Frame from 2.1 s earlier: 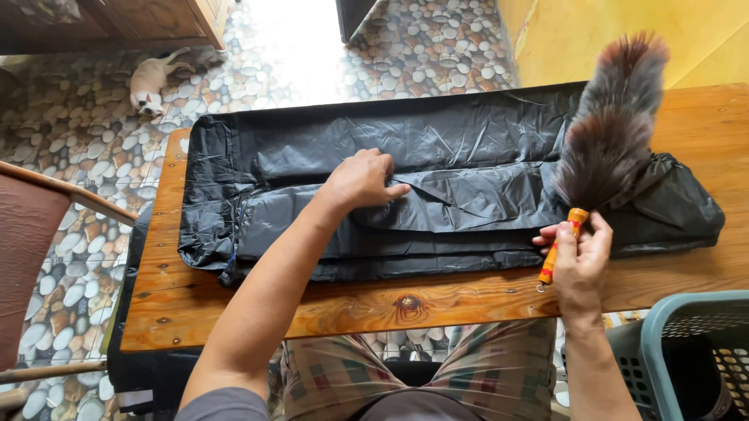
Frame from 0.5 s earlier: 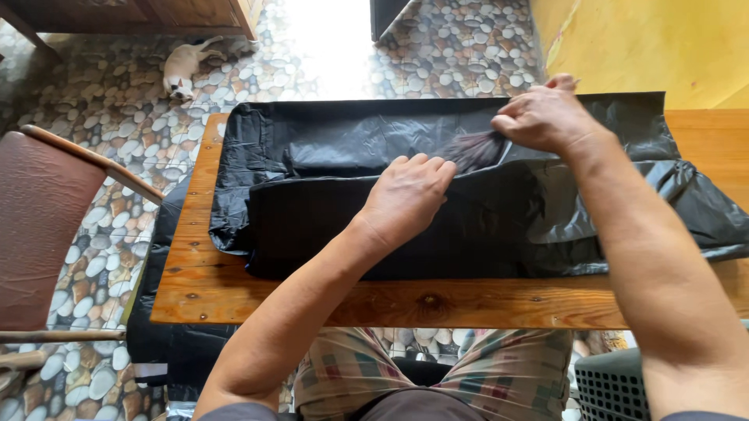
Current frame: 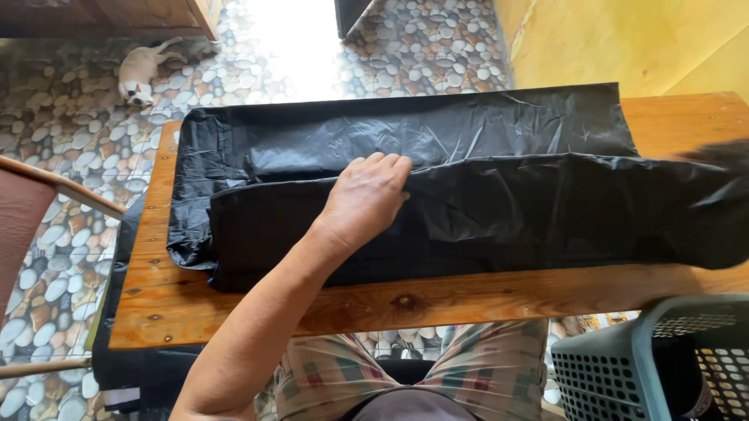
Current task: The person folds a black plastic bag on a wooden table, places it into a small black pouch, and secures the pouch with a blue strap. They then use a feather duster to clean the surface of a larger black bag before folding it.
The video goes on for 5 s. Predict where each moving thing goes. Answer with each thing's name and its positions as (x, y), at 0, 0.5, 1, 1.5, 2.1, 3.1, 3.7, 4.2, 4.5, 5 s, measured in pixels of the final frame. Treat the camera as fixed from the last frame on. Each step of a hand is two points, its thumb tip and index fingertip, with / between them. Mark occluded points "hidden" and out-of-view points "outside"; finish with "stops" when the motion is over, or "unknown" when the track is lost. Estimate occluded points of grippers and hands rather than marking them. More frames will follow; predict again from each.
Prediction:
large black plastic bag: (451, 187) (440, 192) (439, 188) (439, 185) (416, 191) (459, 206) (437, 223) (422, 225) stops
feather duster with orange handle: (551, 128) (680, 112) (397, 212) (356, 216) (703, 197) outside (567, 258) (423, 265) (325, 255) (275, 296)
left hand: (402, 200)/(401, 178) (399, 198)/(396, 171) (319, 228)/(301, 193) (228, 210)/(194, 186) (324, 126)/(313, 88) (361, 195)/(362, 198) (354, 270)/(352, 250) (291, 284)/(251, 248) (288, 284)/(248, 266) (275, 303)/(237, 270)

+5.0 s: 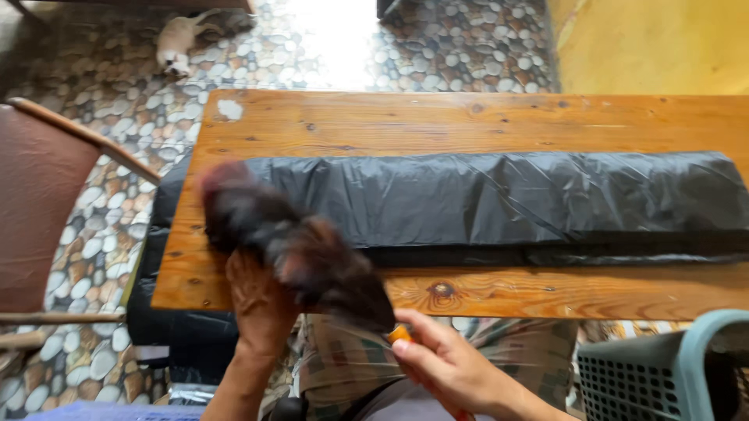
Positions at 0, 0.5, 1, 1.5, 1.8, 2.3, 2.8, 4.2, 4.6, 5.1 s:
large black plastic bag: (480, 208) (480, 208) (480, 208) (480, 208) (481, 214) (484, 205) (486, 209) (506, 210) (530, 212) (534, 218)
feather duster with orange handle: (328, 275) (743, 238) outside outside outside outside stops
left hand: (308, 282)/(275, 247) (326, 262)/(281, 243) (326, 257)/(283, 235) (318, 209)/(288, 192) (379, 177)/(360, 145) (300, 186)/(279, 155) (263, 186)/(225, 164) (266, 186)/(232, 167) (277, 200)/(279, 189) (420, 323)/(412, 241)
right hand: (400, 347)/(387, 319) (716, 290)/(711, 301) outside (690, 153)/(677, 186) (451, 206)/(454, 168) (593, 200)/(615, 173) (702, 196)/outside (731, 169)/(724, 176) (728, 134)/outside (489, 173)/(480, 140)

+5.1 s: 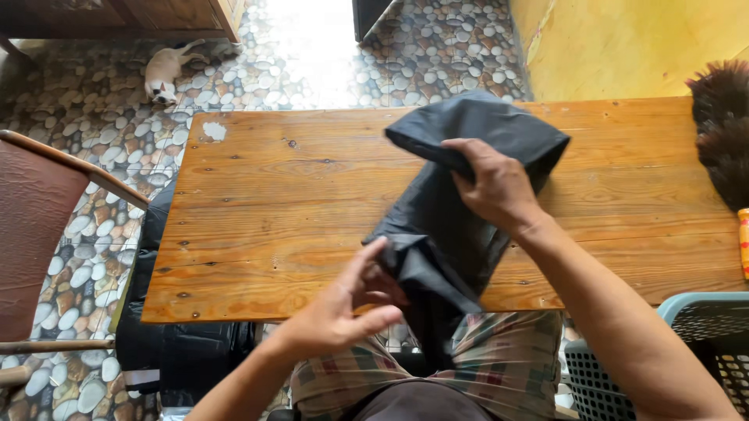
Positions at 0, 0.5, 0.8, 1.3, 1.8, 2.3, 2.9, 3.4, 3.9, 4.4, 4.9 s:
large black plastic bag: (468, 199) (360, 166) (372, 188) (358, 172) (412, 192) (421, 204) (434, 206) (436, 205) (431, 206) (446, 202) (431, 204)
left hand: (394, 313)/(386, 239) (532, 303)/(513, 254) (557, 225)/(545, 196) (378, 215)/(368, 190) (283, 171)/(271, 149) (250, 193)/(225, 166) (279, 189)/(270, 161) (367, 191)/(371, 168) (389, 218)/(379, 181) (282, 192)/(264, 163) (261, 186)/(253, 162)
right hand: (457, 173)/(445, 144) (357, 240)/(317, 240) (342, 338)/(317, 333) (466, 181)/(472, 147) (540, 192)/(538, 158) (584, 183)/(588, 156) (597, 169)/(604, 151) (465, 192)/(469, 163) (559, 183)/(575, 159) (596, 184)/(614, 159) (608, 166)/(618, 151)

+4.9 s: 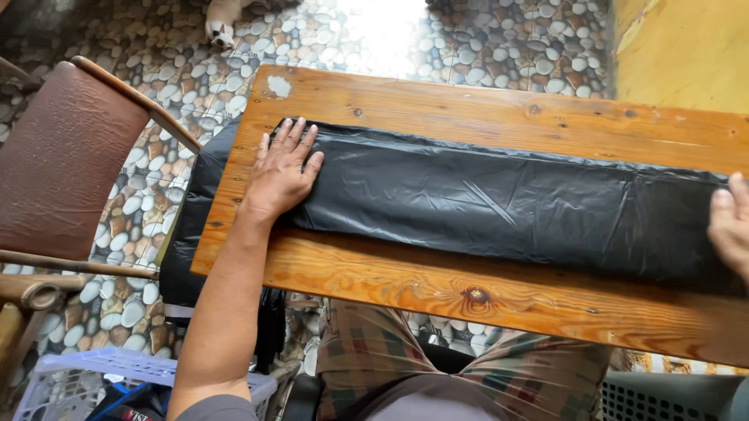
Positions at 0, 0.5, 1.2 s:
large black plastic bag: (503, 207) (488, 204) (476, 201)
left hand: (321, 155)/(315, 127) (319, 155)/(314, 129) (258, 198)/(231, 197)
right hand: (721, 197)/(736, 181) (326, 188)/(333, 153) (320, 185)/(331, 155)

